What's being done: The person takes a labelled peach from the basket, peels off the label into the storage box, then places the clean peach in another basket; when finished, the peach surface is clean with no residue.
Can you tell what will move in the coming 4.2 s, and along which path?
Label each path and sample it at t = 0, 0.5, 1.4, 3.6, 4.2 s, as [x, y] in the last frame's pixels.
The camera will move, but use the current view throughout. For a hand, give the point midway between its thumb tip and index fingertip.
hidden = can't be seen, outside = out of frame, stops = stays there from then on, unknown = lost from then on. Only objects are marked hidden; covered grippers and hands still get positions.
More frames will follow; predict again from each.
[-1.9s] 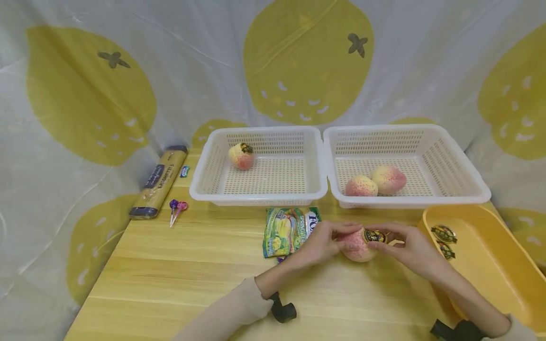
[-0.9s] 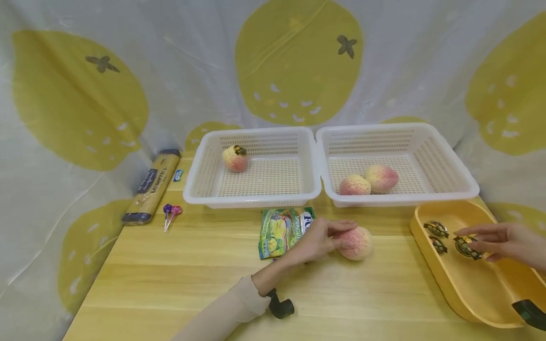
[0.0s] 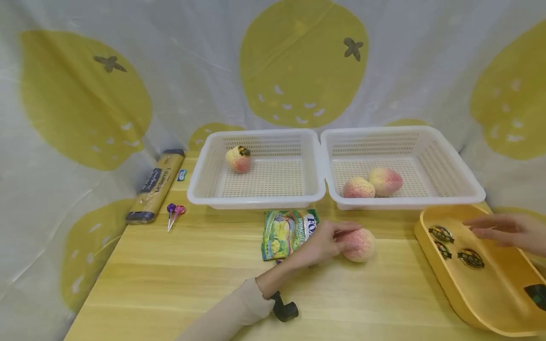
pink and yellow peach: [359, 245] [362, 251] [358, 156] [340, 170] [340, 170]
left hand: [354, 236] [360, 245] [351, 151] [199, 181] [200, 182]
right hand: [465, 224] [459, 161] [459, 165] [446, 154] [286, 132]

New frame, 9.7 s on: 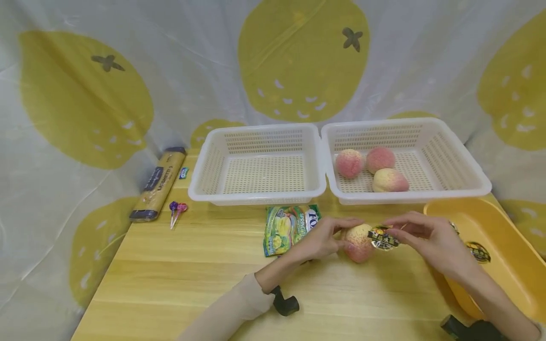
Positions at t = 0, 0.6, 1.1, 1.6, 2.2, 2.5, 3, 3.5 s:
pink and yellow peach: [358, 243] [360, 243] [359, 242] [360, 243] [366, 250] [376, 233] [365, 172] hidden
black and gold oval label: [383, 238] [462, 221] [468, 231] [459, 245] stops
left hand: [352, 235] [350, 234] [352, 234] [353, 235] [363, 247] [371, 229] [360, 167] unknown
right hand: [384, 229] [460, 215] [463, 227] [468, 213] [462, 154] stops

